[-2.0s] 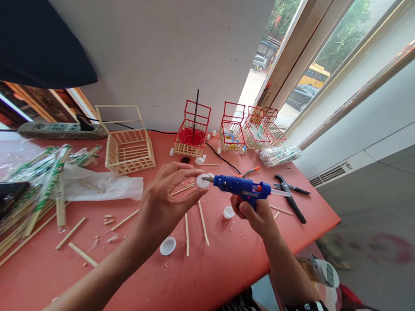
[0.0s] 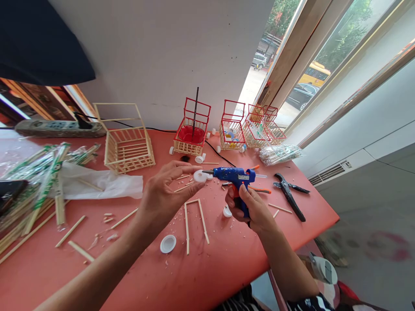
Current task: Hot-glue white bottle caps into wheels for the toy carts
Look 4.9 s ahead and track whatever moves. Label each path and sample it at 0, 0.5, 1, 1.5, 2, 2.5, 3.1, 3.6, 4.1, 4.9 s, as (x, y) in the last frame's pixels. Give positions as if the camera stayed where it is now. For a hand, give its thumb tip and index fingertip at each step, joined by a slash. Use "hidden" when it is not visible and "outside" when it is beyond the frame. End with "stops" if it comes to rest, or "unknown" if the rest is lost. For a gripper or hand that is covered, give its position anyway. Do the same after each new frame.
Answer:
blue hot glue gun: (236, 177) (233, 179) (244, 173) (251, 170) (250, 179) (243, 182) (244, 181) (247, 178) (244, 186) (244, 185)
white bottle cap: (200, 176) (198, 174) (198, 176) (202, 178) (204, 179) (206, 182) (208, 184) (210, 187) (211, 187) (215, 195)
left hand: (205, 180)/(202, 170) (203, 178)/(200, 168) (199, 178)/(200, 171) (207, 182)/(205, 170) (206, 184)/(207, 169) (207, 188)/(209, 172) (211, 190)/(213, 175) (215, 192)/(214, 180) (215, 190)/(214, 180) (218, 199)/(218, 192)
right hand: (240, 183)/(232, 196) (238, 185)/(231, 198) (253, 180)/(242, 194) (259, 179)/(246, 190) (256, 186)/(245, 199) (248, 191)/(241, 204) (249, 189)/(242, 201) (233, 191)/(235, 195) (226, 196)/(229, 202) (230, 196)/(231, 204)

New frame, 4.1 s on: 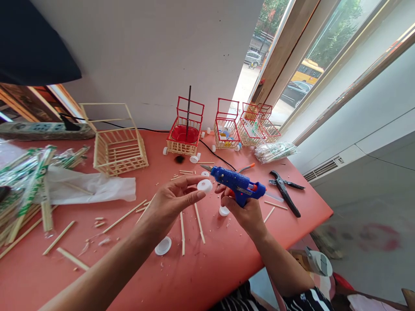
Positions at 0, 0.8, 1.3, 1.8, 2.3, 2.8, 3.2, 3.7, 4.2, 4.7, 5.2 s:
blue hot glue gun: (238, 184) (238, 184) (247, 181) (237, 186) (234, 187) stops
white bottle cap: (205, 187) (209, 195) (201, 189) (193, 184) (197, 185) stops
left hand: (209, 189)/(209, 179) (213, 198)/(213, 191) (202, 195)/(202, 181) (193, 190)/(194, 176) (200, 192)/(196, 177) stops
right hand: (220, 195)/(224, 201) (224, 195)/(226, 202) (240, 195)/(233, 197) (240, 198)/(231, 208) (236, 197)/(233, 209) (237, 197)/(234, 208) (236, 197)/(233, 208) stops

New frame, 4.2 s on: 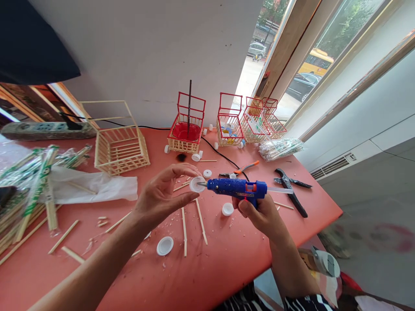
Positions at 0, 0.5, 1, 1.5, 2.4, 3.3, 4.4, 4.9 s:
blue hot glue gun: (237, 188) (238, 189) (237, 191) (237, 191) (240, 189) (250, 180) (236, 182) (237, 180)
left hand: (200, 192)/(197, 176) (200, 192)/(198, 177) (200, 192)/(199, 177) (199, 192)/(198, 177) (197, 190)/(197, 176) (200, 182)/(192, 169) (201, 189)/(191, 181) (201, 189)/(191, 181)
right hand: (238, 200)/(238, 209) (238, 200)/(238, 209) (237, 202)/(237, 210) (237, 202)/(238, 210) (241, 199)/(238, 208) (251, 189)/(240, 202) (239, 189)/(236, 207) (240, 186)/(235, 201)

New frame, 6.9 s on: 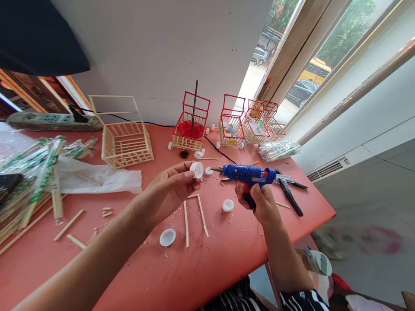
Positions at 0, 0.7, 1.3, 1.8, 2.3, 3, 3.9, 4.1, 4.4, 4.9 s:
blue hot glue gun: (250, 176) (238, 185) (240, 184) (238, 184) (238, 186) (243, 184) (273, 167) stops
white bottle cap: (196, 170) (202, 177) (202, 177) (200, 176) (201, 177) (198, 175) (204, 182) (205, 185) stops
left hand: (200, 172)/(201, 170) (198, 179)/(205, 174) (199, 181)/(206, 175) (196, 179)/(204, 173) (197, 180)/(203, 175) (194, 178)/(201, 171) (203, 188)/(205, 180) (202, 190)/(207, 185) (202, 191)/(208, 187) (206, 190)/(208, 185)
right hand: (253, 183)/(240, 198) (239, 194)/(234, 204) (240, 193)/(235, 204) (239, 194)/(235, 204) (238, 196)/(235, 206) (243, 194)/(237, 203) (281, 174)/(260, 185) stops

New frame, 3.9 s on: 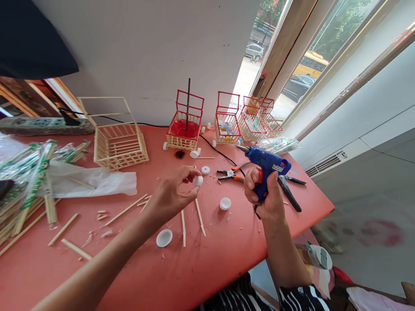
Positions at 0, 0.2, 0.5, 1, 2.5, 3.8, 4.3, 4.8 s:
blue hot glue gun: (267, 163) (266, 163) (269, 164) (269, 164) (271, 163) (234, 174) stops
white bottle cap: (198, 181) (200, 184) (203, 185) stops
white bottle cap: (194, 154) (194, 154) (194, 154) (194, 154) hidden (192, 170) stops
left hand: (199, 187)/(201, 179) (198, 189)/(203, 184) stops
right hand: (275, 169)/(255, 182) (275, 170)/(255, 182) (276, 171)/(255, 182) (275, 171)/(255, 182) (279, 170)/(257, 182) (237, 180)/(229, 197) stops

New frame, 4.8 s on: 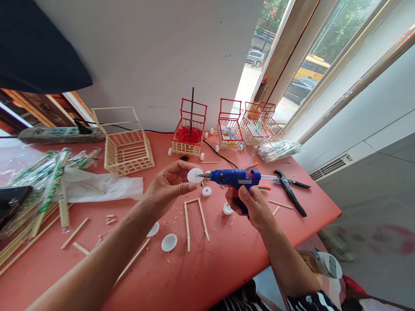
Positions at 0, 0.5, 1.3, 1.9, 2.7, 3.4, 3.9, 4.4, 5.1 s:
white bottle cap: (195, 176) (195, 176) (194, 177) (194, 176) (191, 173) (193, 174) (198, 177) (204, 181) (199, 179)
left hand: (201, 185)/(195, 171) (200, 185)/(195, 171) (201, 186)/(191, 173) (200, 186)/(191, 173) (202, 182)/(191, 170) (202, 179)/(195, 171) (205, 183)/(199, 170) (211, 195)/(206, 177) (203, 189)/(200, 175)

